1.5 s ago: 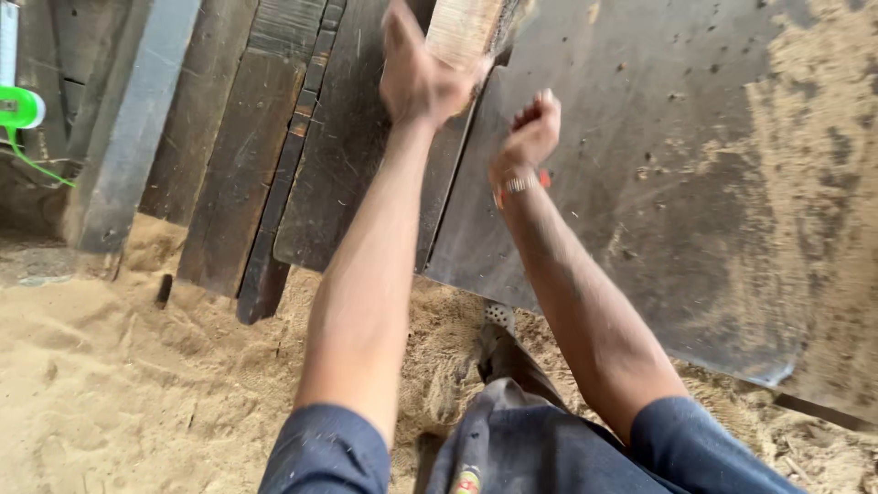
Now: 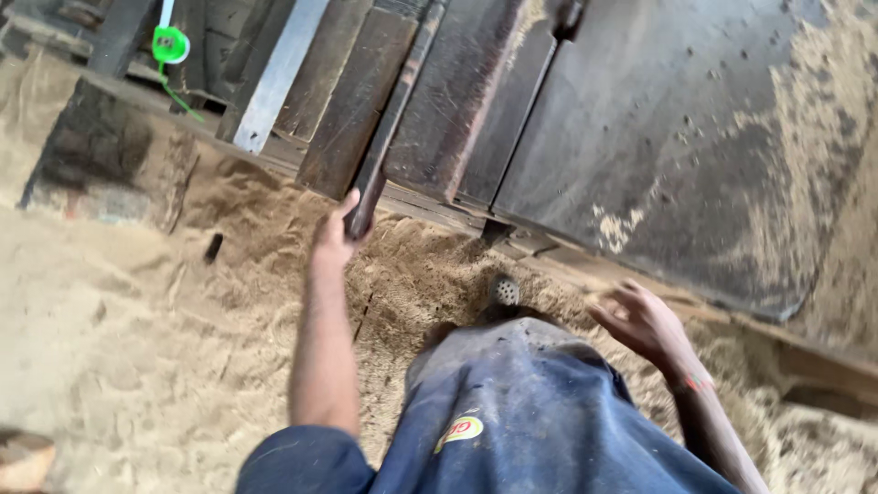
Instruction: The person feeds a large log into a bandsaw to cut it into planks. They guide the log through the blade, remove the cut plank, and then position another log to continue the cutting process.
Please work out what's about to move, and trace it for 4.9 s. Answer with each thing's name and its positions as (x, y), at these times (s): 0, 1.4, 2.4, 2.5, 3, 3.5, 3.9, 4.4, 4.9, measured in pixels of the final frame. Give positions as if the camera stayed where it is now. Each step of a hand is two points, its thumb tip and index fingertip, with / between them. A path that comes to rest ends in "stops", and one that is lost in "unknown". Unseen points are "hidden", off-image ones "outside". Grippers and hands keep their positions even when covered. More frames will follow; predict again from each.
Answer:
thick dark wooden block with pale scuffs: (460, 82) (516, 68) (463, 50) (461, 58) (449, 60) (445, 64) (441, 78) (455, 70) (446, 68)
thin dark wooden batten: (401, 103) outside stops
left hand: (359, 197)/(364, 209) (463, 172)/(458, 182) (425, 190)/(370, 180) (427, 190)/(370, 175) (408, 188)/(354, 157) (398, 198)/(345, 165) (399, 206)/(342, 175) (410, 193)/(360, 162) (487, 269)/(473, 242)
right hand: (592, 313)/(602, 301) (464, 104)/(515, 60) (435, 93)/(474, 90) (443, 101)/(476, 97) (755, 264)/(772, 255) (589, 212)/(610, 183) (801, 352)/(816, 370) (634, 406)/(638, 405) (608, 395)/(616, 382)

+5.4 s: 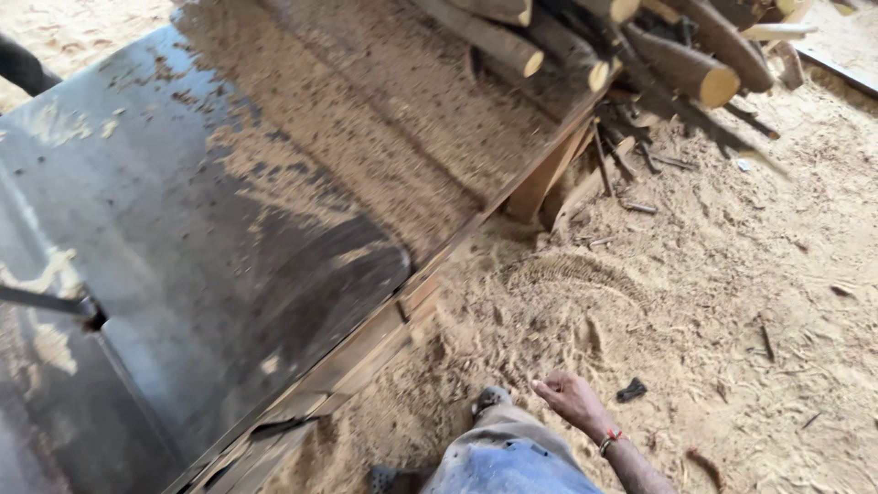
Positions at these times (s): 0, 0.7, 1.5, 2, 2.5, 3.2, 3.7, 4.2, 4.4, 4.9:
dark bark-covered log: hidden hidden outside outside outside outside outside (256, 16) (234, 7) outside
left hand: (435, 466)/(417, 456) (394, 366)/(384, 366) (367, 206)/(323, 202) (362, 161)/(320, 160) (347, 164)/(318, 179) (338, 172)/(299, 182) (322, 165)/(266, 181) (330, 171)/(275, 194) (305, 167)/(264, 181) (254, 79)/(250, 112)
right hand: (535, 383)/(547, 393) (489, 314)/(509, 327) (419, 133)/(440, 145) (391, 27)/(411, 38) outside outside unknown

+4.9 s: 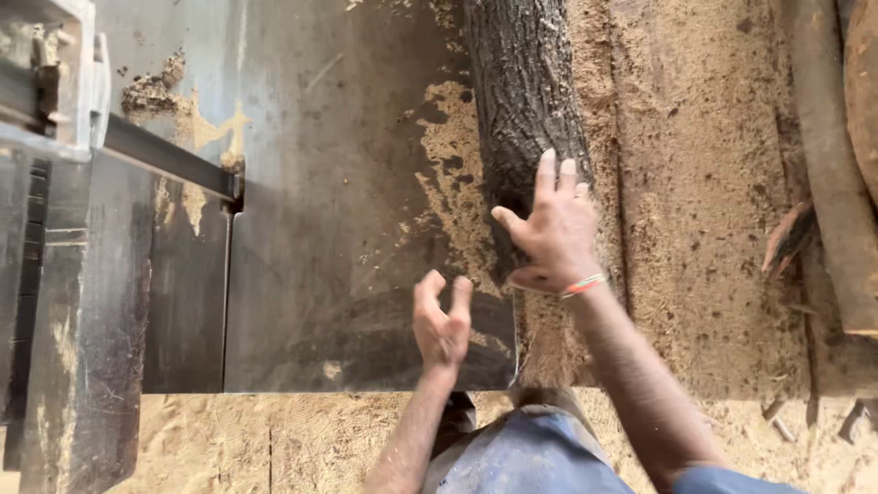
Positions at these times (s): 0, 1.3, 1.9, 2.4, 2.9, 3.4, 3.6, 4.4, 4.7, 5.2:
dark bark-covered log: (528, 96) (411, 292) (395, 481) (441, 456) outside outside outside outside outside outside
left hand: (467, 278)/(434, 267) (378, 456)/(304, 351) outside outside outside outside outside outside outside outside
right hand: (491, 211)/(549, 148) (397, 445)/(427, 439) outside outside outside outside outside outside outside outside

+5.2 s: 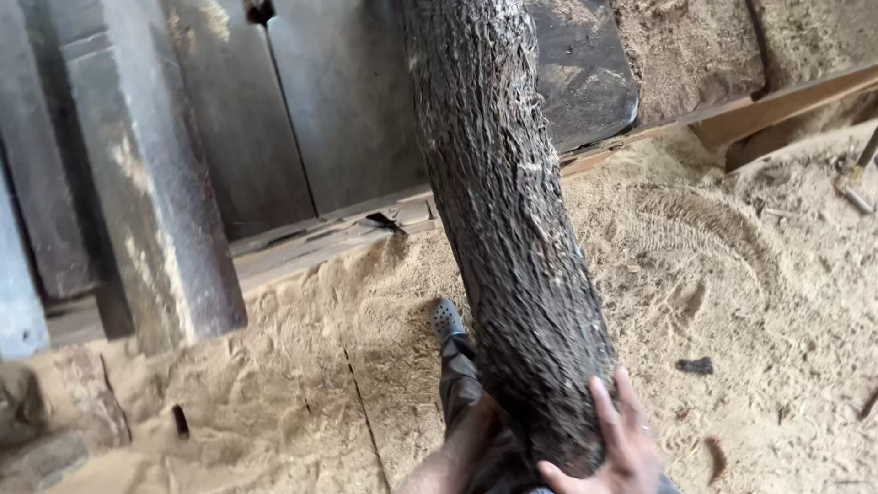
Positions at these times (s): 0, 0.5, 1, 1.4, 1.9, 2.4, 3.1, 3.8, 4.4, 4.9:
dark bark-covered log: (497, 192) (495, 175) (472, 154) (555, 120) (582, 117) (527, 125) (550, 234) (564, 226) (492, 300) (520, 283)
left hand: (490, 351)/(512, 352) (500, 337)/(531, 341) (421, 309)/(436, 300) (583, 313)/(495, 252) (581, 318)/(489, 279) (445, 273)/(486, 274) (550, 449)/(505, 400) (597, 432)/(617, 389) outside/(497, 471) outside/(541, 466)
right hand: (545, 468)/(598, 384) (619, 441)/(637, 362) (559, 328)/(542, 316) (617, 293)/(581, 290) (632, 287)/(582, 274) (560, 274)/(569, 256) (637, 381)/(605, 366) (685, 319)/(654, 317) (573, 473)/(575, 417) (628, 432)/(617, 400)

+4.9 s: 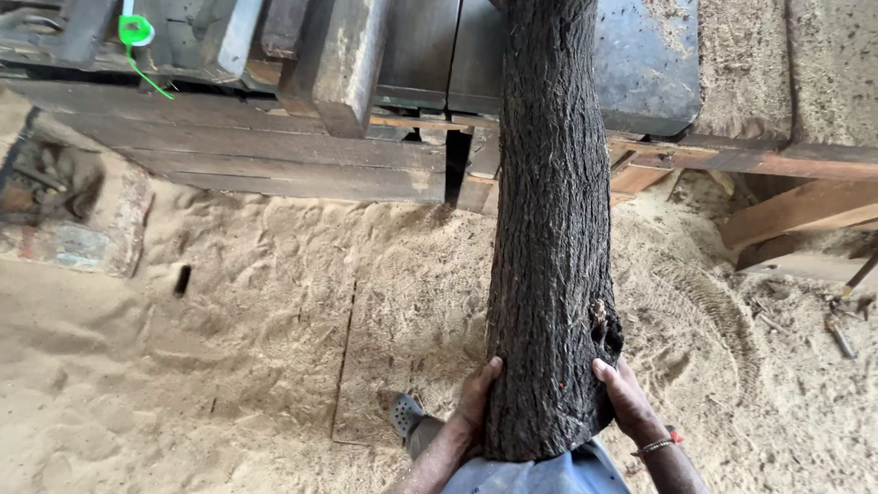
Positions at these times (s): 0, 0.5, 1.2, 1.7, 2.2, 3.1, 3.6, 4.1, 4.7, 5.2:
dark bark-covered log: (553, 206) (586, 214) (597, 202) (519, 251) (507, 249) (495, 226) (506, 230) (494, 220) (488, 214) (490, 213)
left hand: (497, 357)/(515, 358) (571, 386)/(598, 387) (587, 339)/(616, 356) (440, 388)/(466, 392) (422, 392)/(425, 426) (416, 358)/(434, 376) (429, 377)/(453, 390) (418, 357)/(439, 380) (413, 353)/(402, 318) (424, 348)/(409, 317)
right hand: (596, 361)/(592, 350) (670, 363)/(657, 345) (700, 304)/(678, 312) (561, 384)/(549, 379) (539, 393)/(550, 392) (534, 353)/(531, 359) (536, 376)/(545, 366) (525, 354)/(538, 336) (538, 342)/(558, 323) (536, 338)/(559, 331)

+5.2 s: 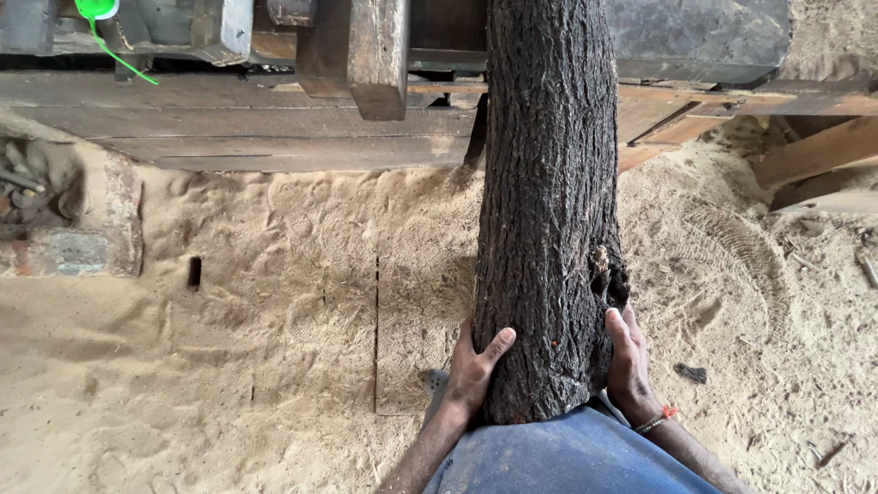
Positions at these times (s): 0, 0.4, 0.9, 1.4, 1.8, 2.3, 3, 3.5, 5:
dark bark-covered log: (551, 178) (552, 169) (550, 146) (552, 137) (555, 135) (559, 125) (566, 120) (570, 120) (550, 80)
left hand: (505, 337)/(467, 302) (507, 331)/(467, 301) (510, 290)/(469, 266) (512, 281)/(470, 263) (514, 276)/(471, 251) (517, 271)/(472, 242) (525, 260)/(480, 240) (526, 255)/(479, 244) (508, 207)/(468, 190)
right hand: (615, 313)/(628, 300) (616, 311)/(615, 295) (622, 271)/(619, 260) (625, 259)/(608, 256) (626, 255)/(611, 251) (629, 261)/(613, 277) (639, 246)/(637, 241) (646, 238)/(633, 236) (610, 198)/(626, 168)

